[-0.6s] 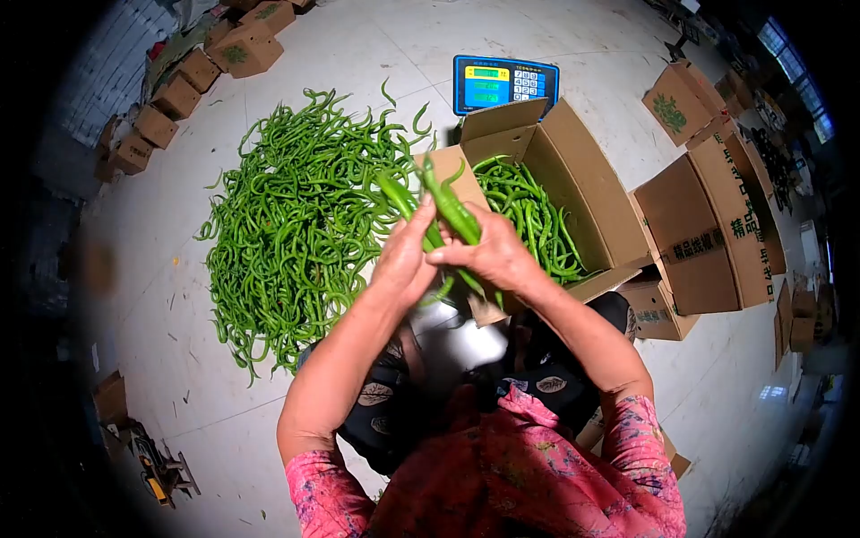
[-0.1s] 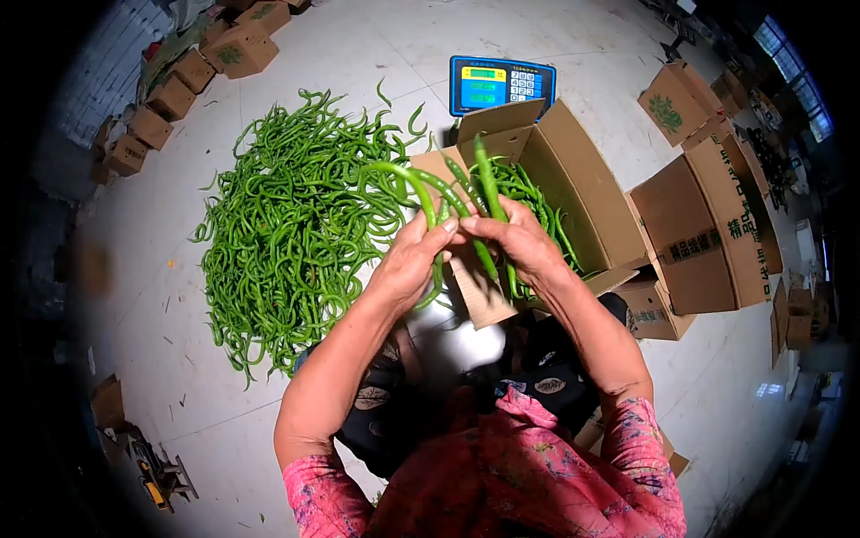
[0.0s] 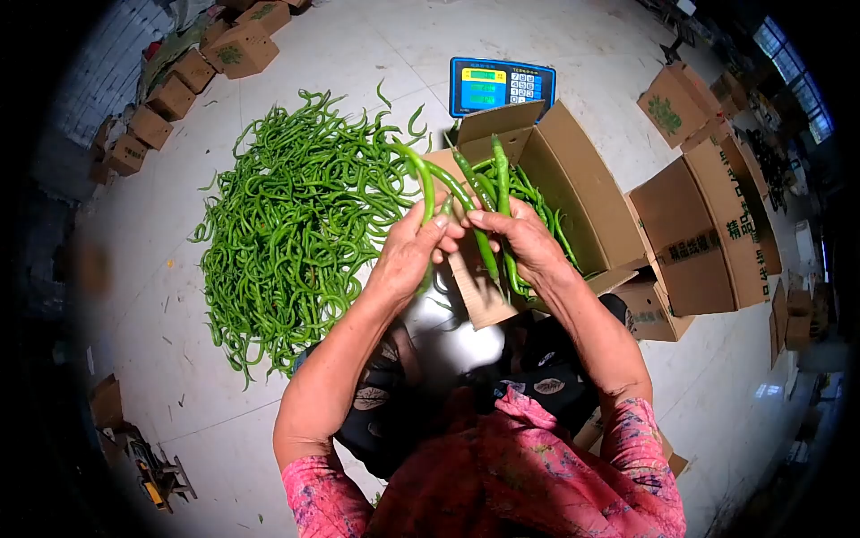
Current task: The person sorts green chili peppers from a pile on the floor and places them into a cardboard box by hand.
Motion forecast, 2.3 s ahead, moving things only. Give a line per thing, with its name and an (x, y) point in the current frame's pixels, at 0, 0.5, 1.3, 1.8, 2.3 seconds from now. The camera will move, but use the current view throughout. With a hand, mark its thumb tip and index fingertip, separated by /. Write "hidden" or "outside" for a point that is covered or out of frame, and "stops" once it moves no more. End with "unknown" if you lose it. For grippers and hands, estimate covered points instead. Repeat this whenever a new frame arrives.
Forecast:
bunch of green chili peppers: (476, 213) (487, 215) (467, 230) (464, 217) (419, 207)
left hand: (448, 216)/(446, 199) (472, 246)/(462, 207) (416, 202)/(414, 197) (423, 205)/(416, 190) (435, 199)/(450, 189)
right hand: (474, 221)/(468, 209) (477, 206)/(468, 201) (471, 224)/(447, 215) (451, 222)/(449, 197) (462, 256)/(445, 207)

